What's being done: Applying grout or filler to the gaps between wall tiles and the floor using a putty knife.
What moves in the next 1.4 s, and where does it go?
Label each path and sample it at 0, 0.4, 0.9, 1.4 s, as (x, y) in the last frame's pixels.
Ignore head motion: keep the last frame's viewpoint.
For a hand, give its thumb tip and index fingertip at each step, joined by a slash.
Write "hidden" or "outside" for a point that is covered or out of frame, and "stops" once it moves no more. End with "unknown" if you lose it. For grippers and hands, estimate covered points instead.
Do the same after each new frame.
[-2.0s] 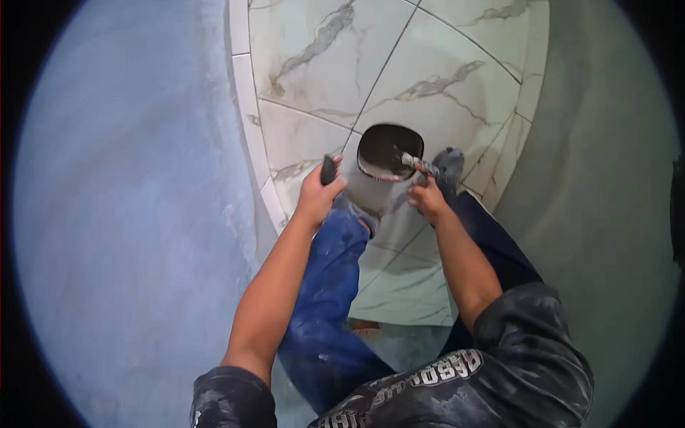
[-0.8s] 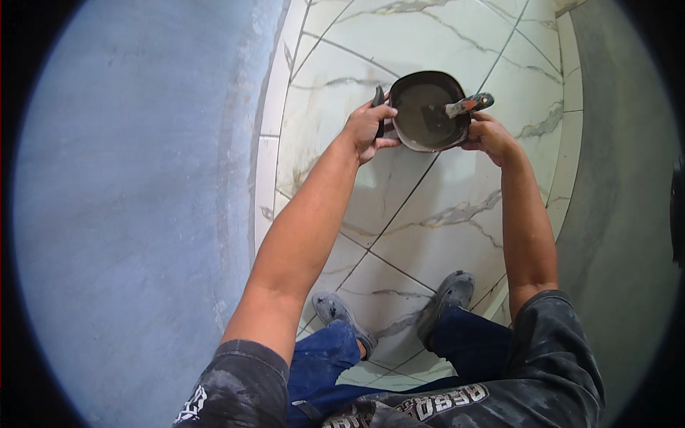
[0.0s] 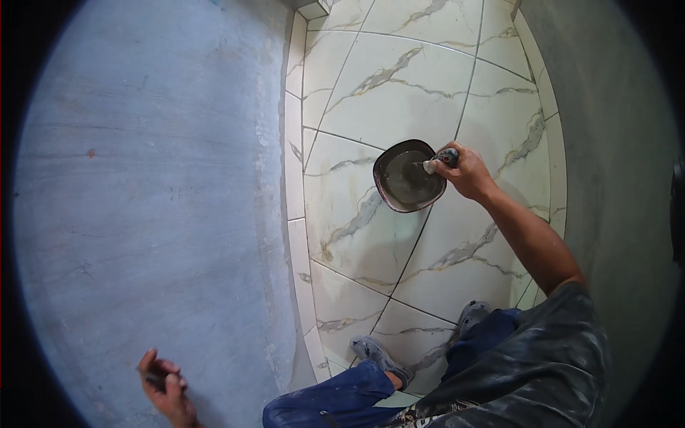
left hand: (170, 375)/(152, 349) (140, 405)/(140, 408) (140, 410)/(144, 415) (143, 413)/(151, 416)
right hand: (432, 165)/(442, 160) (443, 153)/(452, 152) (432, 156)/(441, 160) (432, 162)/(436, 166)

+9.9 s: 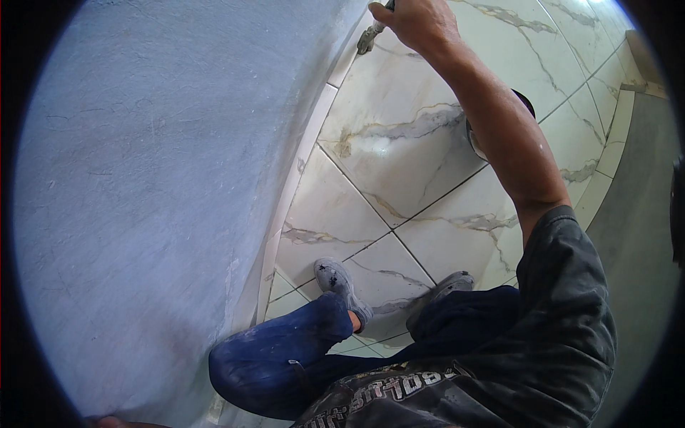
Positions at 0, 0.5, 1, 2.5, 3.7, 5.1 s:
putty knife with black and orange handle: (376, 27) (426, 26) (548, 143) (538, 141) stops
black rubber grout spreader: hidden hidden hidden (409, 68) (372, 39) (363, 58)
right hand: (377, 6)/(399, 6) (457, 11)/(473, 18) (563, 135)/(563, 142) (414, 80)/(419, 74) (381, 36)/(380, 29) (360, 60)/(363, 52)

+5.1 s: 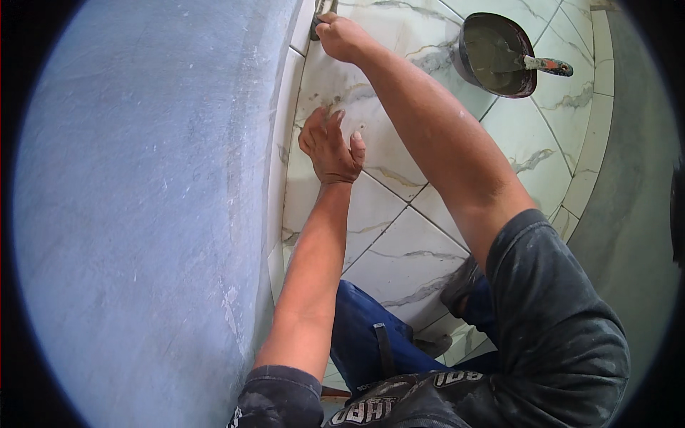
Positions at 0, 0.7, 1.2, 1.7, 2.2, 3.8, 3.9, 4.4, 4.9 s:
black rubber grout spreader: (317, 28) (301, 64) (299, 86) (295, 108) (292, 126) (284, 167) (288, 162) (285, 187) (283, 230)
left hand: (353, 137)/(337, 113) (312, 294)/(311, 279) (319, 307)/(318, 285) (317, 305)/(317, 284) (314, 303)/(316, 284) (320, 300)/(316, 284) (323, 299)/(318, 283) (320, 298)/(317, 285) (318, 312)/(318, 305)
right hand: (315, 30)/(315, 23) (304, 66)/(305, 59) (299, 94)/(302, 80) (295, 120)/(297, 100) (293, 141)/(297, 118) (285, 178)/(285, 159) (290, 173)/(288, 157) (286, 198)/(285, 177) (284, 244)/(286, 222)

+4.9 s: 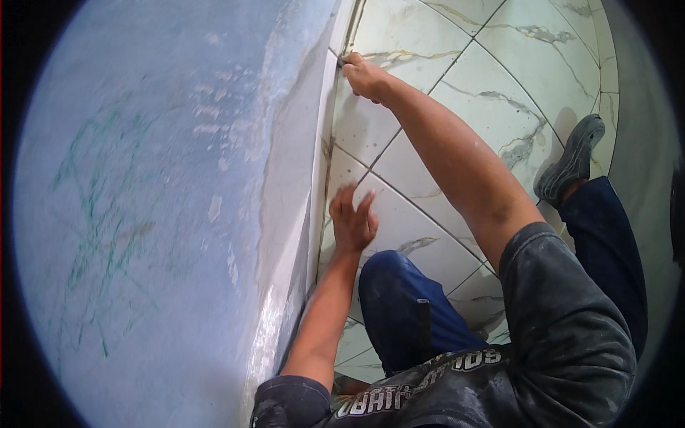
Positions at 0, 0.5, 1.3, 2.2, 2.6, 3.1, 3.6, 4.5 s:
black rubber grout spreader: (342, 62) (339, 89) (395, 96) outside outside outside outside outside
left hand: (366, 213)/(370, 191) (356, 261)/(359, 245) (351, 261)/(354, 248) (433, 82)/(424, 52) (430, 89)/(421, 60) (428, 88)/(419, 57) (428, 87)/(419, 57) (373, 182)/(368, 170)
right hand: (344, 69)/(345, 63) (340, 98)/(343, 86) (407, 93)/(382, 87) outside outside outside outside outside

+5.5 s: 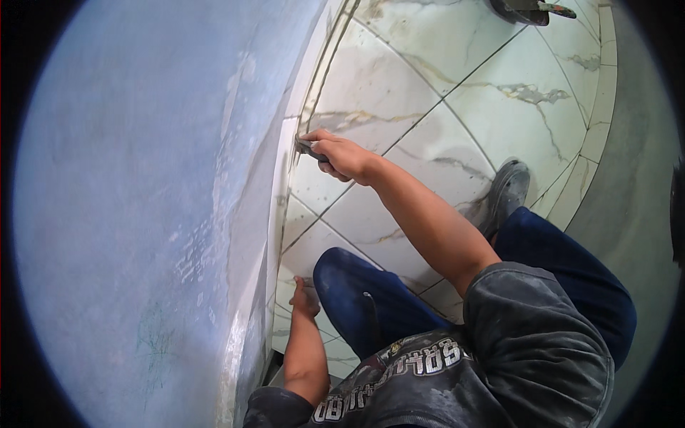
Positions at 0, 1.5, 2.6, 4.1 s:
black rubber grout spreader: (310, 150) outside (348, 40) (396, 15)
left hand: (296, 277)/(311, 276) (381, 163)/(317, 180) (296, 276)/(286, 277) (293, 269)/(285, 278)
right hand: (319, 147)/(306, 144) outside (337, 51)/(343, 40) (408, 13)/(396, 11)

